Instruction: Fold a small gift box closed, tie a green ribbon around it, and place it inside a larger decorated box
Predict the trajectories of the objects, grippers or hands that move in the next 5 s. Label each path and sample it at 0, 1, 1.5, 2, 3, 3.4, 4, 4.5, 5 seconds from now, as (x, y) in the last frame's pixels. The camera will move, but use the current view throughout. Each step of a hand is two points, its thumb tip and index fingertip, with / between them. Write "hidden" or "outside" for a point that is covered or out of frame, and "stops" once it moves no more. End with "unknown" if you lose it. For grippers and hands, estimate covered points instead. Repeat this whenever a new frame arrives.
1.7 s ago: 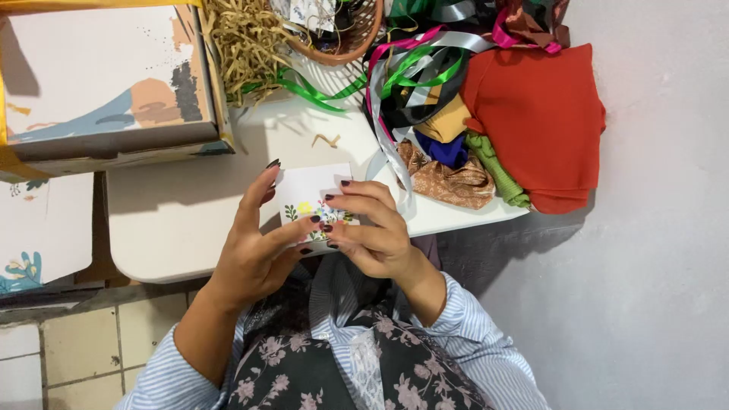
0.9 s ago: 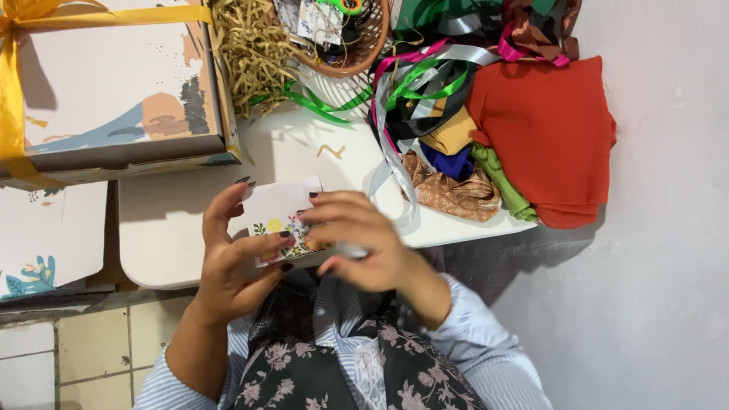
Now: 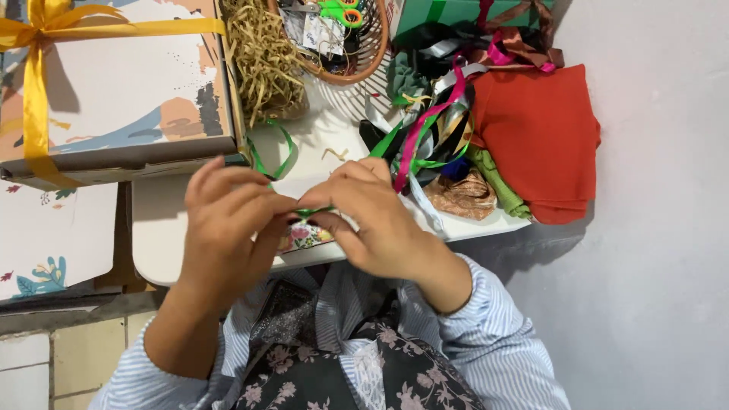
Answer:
small white floral gift box: (301, 222) (301, 222) (301, 222) (301, 222) (301, 222) (301, 222) (301, 222) (301, 138) (328, 191)
long green satin ribbon: (305, 212) (293, 59) outside (291, 100) (303, 231) (310, 291) (319, 208) (320, 203) (289, 212)
tangled bunch of multicolored ribbons: (431, 128) (469, 75) (486, 52) stops
left hand: (291, 210)/(294, 206) (239, 49)/(250, 79) unknown

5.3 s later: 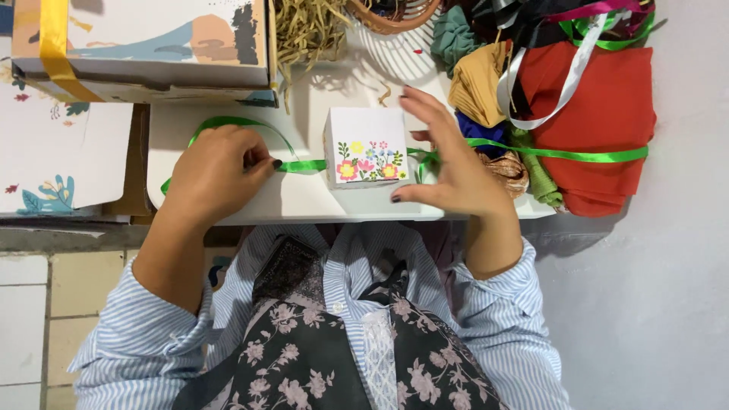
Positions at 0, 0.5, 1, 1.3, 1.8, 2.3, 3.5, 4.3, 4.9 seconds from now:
long green satin ribbon: (312, 166) (419, 147) (433, 147) (430, 64) (466, 105) (447, 144) (423, 149) (424, 147) (456, 147)
left hand: (266, 166)/(261, 163) (235, 160)/(246, 139) (144, 99)/(132, 30) (451, 91)/(484, 10) (376, 137)/(396, 151) (389, 136)/(355, 148) (391, 142)/(391, 147) (407, 160)/(408, 149) (405, 155)/(400, 155)
right hand: (390, 197)/(401, 99) (469, 151)/(457, 130) (579, 101)/(598, 64) (412, 107)/(415, 34) (585, 75)/(576, 50) (529, 94)/(541, 77) (439, 154)/(433, 132) (430, 149)/(425, 151) (515, 133)/(511, 133)

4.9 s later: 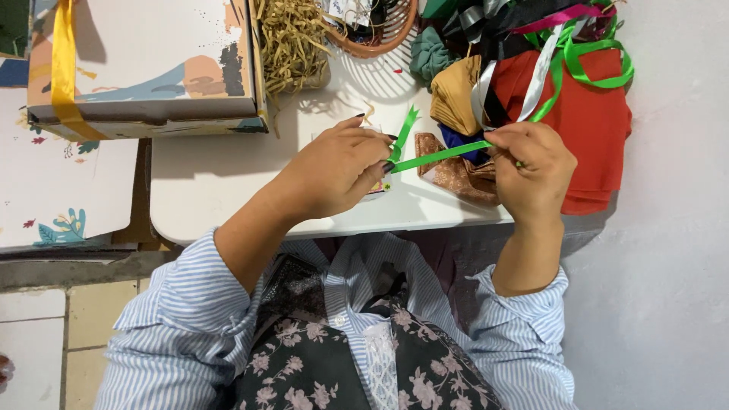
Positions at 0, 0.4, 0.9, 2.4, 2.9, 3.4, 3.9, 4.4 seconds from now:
long green satin ribbon: (435, 156) (414, 152) (455, 145) (379, 150) (373, 165) (368, 168) (357, 163) (354, 165)
left hand: (387, 166)/(382, 167) (386, 156)/(369, 167) (387, 174)/(390, 167) (388, 168)/(382, 177) (365, 161)/(358, 171) (349, 157)/(344, 181) (349, 153)/(344, 175) (342, 148)/(344, 165)
right hand: (492, 138)/(487, 139) (447, 131)/(443, 135) (564, 102)/(543, 103) (454, 99)/(453, 91) (400, 168)/(405, 153) (386, 163)/(386, 153) (379, 172)/(369, 164) (384, 171)/(366, 168)

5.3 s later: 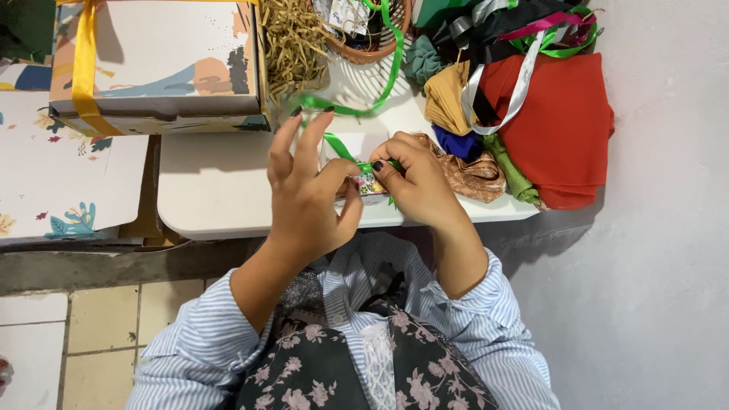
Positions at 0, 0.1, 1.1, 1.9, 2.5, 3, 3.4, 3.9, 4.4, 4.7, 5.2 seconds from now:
small white floral gift box: (358, 169) (358, 169) (358, 169) (358, 169) (358, 169) (348, 163) (344, 160) (344, 162) (352, 163) (356, 168) (369, 163)
long green satin ribbon: (362, 166) (363, 167) (352, 175) (349, 190) (356, 177) (353, 171) (354, 166) (353, 167) (376, 165) (376, 162) (380, 158)
left hand: (351, 180)/(348, 182) (356, 182)/(349, 176) (360, 206)/(341, 205) outside/(226, 338) (327, 207)/(319, 209) (346, 233)/(338, 234) (353, 230)/(342, 231) (351, 230)/(341, 234) (335, 237)/(335, 231) (328, 223)/(317, 224) (339, 199)/(322, 197)
right hand: (376, 162)/(372, 168) (374, 162)/(370, 168) (367, 171)/(366, 175) (379, 161)/(374, 162) (375, 160)/(375, 164) (362, 142)/(366, 136) (342, 134)/(343, 134) (353, 123)/(354, 123) (367, 119)/(366, 125) (371, 123)/(372, 126) (380, 107)/(377, 115)

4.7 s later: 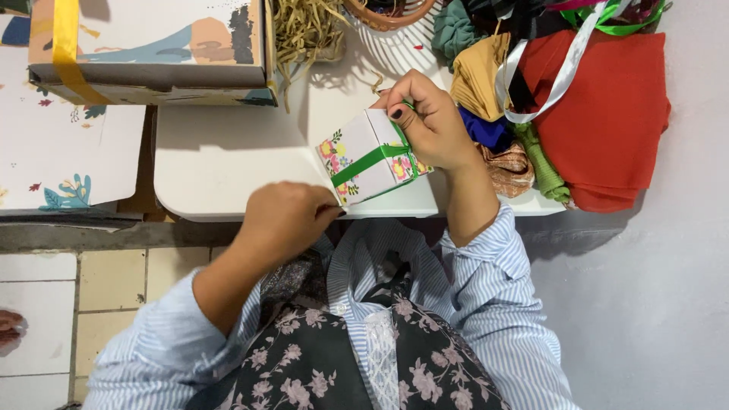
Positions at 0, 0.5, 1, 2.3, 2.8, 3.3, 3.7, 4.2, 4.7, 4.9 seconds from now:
small white floral gift box: (370, 157) (384, 152) (411, 154) (386, 166) stops
long green satin ribbon: (393, 150) (397, 145) (419, 151) (387, 100) (391, 151) (407, 146) (419, 165) (394, 155) (400, 162) (401, 155)
left hand: (336, 212)/(324, 211) (349, 186)/(330, 183) (357, 169)/(343, 165) (390, 140)/(359, 53) (399, 171)/(394, 134) (395, 151)/(395, 150) (388, 151)/(391, 145) (377, 145)/(383, 137) (388, 141)/(390, 143) (386, 141)/(389, 134)
right hand: (391, 107)/(391, 110) (402, 89)/(398, 97) (436, 83)/(433, 95) (374, 101)/(373, 109) (382, 137)/(389, 136) (419, 155)/(424, 144) (720, 286)/(725, 300) (393, 165)/(394, 145) (399, 136)/(401, 126) (403, 130)/(401, 120)

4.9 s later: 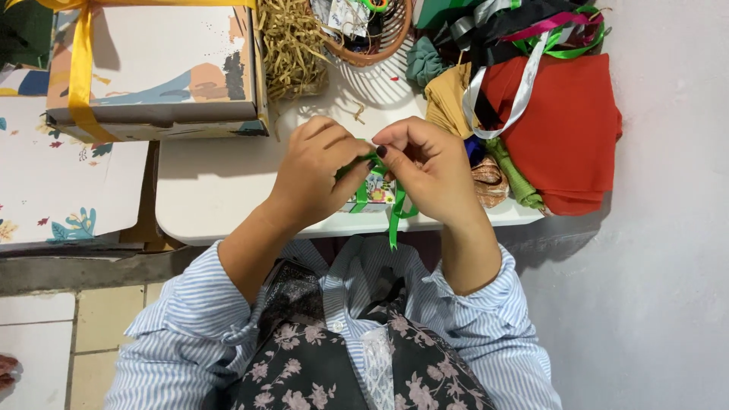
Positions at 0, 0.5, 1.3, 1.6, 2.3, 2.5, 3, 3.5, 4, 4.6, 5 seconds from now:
long green satin ribbon: (379, 171) (377, 172) (369, 180) (367, 179) (360, 179) (363, 182) (362, 183) (356, 188) (364, 186) (362, 181) (355, 181)
left hand: (366, 160)/(367, 153) (371, 151)/(369, 154) (371, 148)/(378, 156) (369, 146)/(375, 160) (368, 158)/(370, 165) (362, 159)/(358, 169) (352, 165)/(358, 159) (346, 161)/(350, 172) (351, 155)/(347, 160) (354, 143)/(346, 161) (348, 153)/(348, 164)
right hand: (379, 148)/(376, 140) (383, 136)/(380, 130) (364, 273)/(360, 277) (394, 181)/(391, 174) (368, 180)/(376, 169) (371, 177)/(374, 170) (369, 176)/(370, 172) (370, 177)/(372, 176) (372, 174)/(371, 173) (364, 165)/(357, 161) (365, 168)/(366, 163)

